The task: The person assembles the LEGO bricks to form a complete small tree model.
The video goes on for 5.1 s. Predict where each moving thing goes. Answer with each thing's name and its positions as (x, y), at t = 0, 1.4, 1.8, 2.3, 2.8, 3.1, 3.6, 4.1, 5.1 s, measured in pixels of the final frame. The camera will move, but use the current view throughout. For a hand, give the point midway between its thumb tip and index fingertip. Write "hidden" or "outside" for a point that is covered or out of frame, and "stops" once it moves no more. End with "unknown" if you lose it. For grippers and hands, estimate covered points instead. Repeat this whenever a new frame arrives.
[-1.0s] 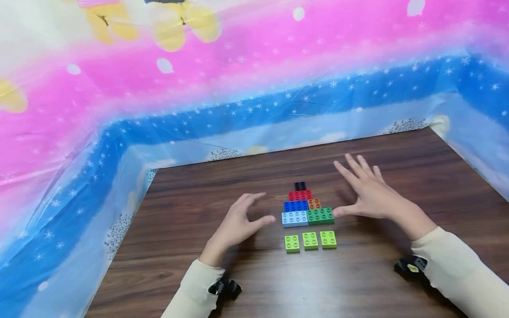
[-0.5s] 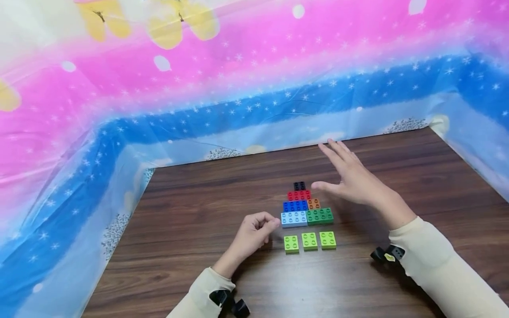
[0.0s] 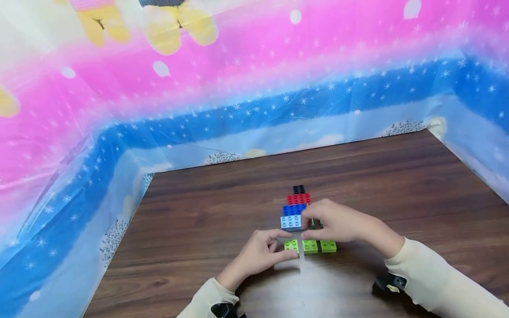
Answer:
lime green square brick: (310, 246) (308, 249) (307, 238) (295, 239) stops
left hand: (289, 240) (294, 255) (292, 246) (291, 247) (291, 243) stops
right hand: (296, 229) (301, 249) (300, 238) (289, 240) (289, 239) (290, 236) (287, 235) (287, 235) (289, 238)

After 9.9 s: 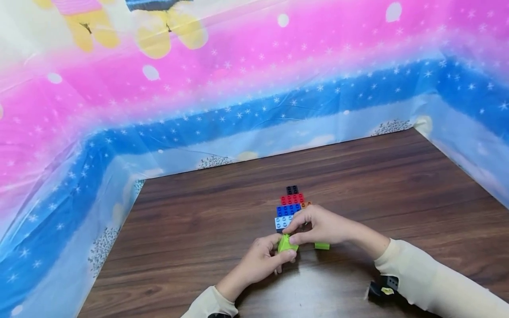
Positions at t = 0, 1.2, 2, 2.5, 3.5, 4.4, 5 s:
lime green square brick: (283, 248) (281, 247) (283, 248) (281, 246) (277, 244) (275, 242) (273, 244)
lime green square brick: (322, 246) (322, 246) (320, 239) (316, 246) (311, 242) (290, 230) (288, 231)
left hand: (288, 247) (286, 246) (285, 238) stops
right hand: (281, 234) (280, 234) (306, 243) (311, 245) (299, 241) (283, 230) (282, 231)

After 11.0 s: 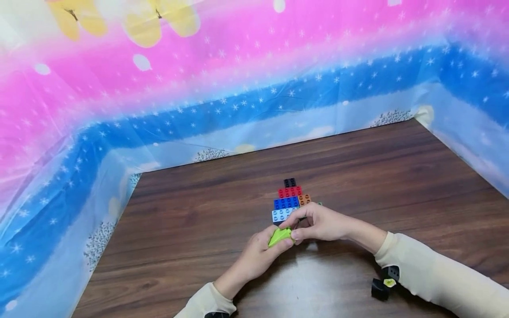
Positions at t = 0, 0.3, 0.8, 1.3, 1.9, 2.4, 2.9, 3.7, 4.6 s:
lime green square brick: (278, 237) (277, 235) (277, 232) (277, 232) (279, 235) (274, 229) stops
lime green square brick: (286, 233) (283, 231) (284, 228) (284, 229) (288, 232) (281, 225) stops
left hand: (283, 234) (282, 231) (281, 229) (282, 229) (285, 233) (278, 226) stops
right hand: (279, 229) (277, 227) (283, 210) (284, 220) (282, 223) (274, 206) (273, 208) (272, 212) (270, 212)

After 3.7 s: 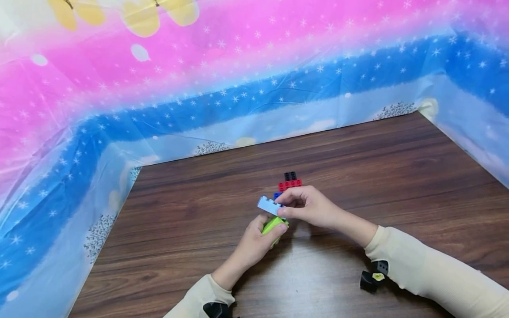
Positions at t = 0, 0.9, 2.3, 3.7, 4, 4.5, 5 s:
lime green square brick: (267, 231) (267, 230) (267, 232) (270, 238) stops
dark green long brick: (305, 207) (305, 207) (305, 207) (305, 207) (305, 207) (309, 222) (303, 214)
right hand: (272, 206) (270, 206) (270, 207) (278, 197) (302, 208) (308, 225) (288, 213)

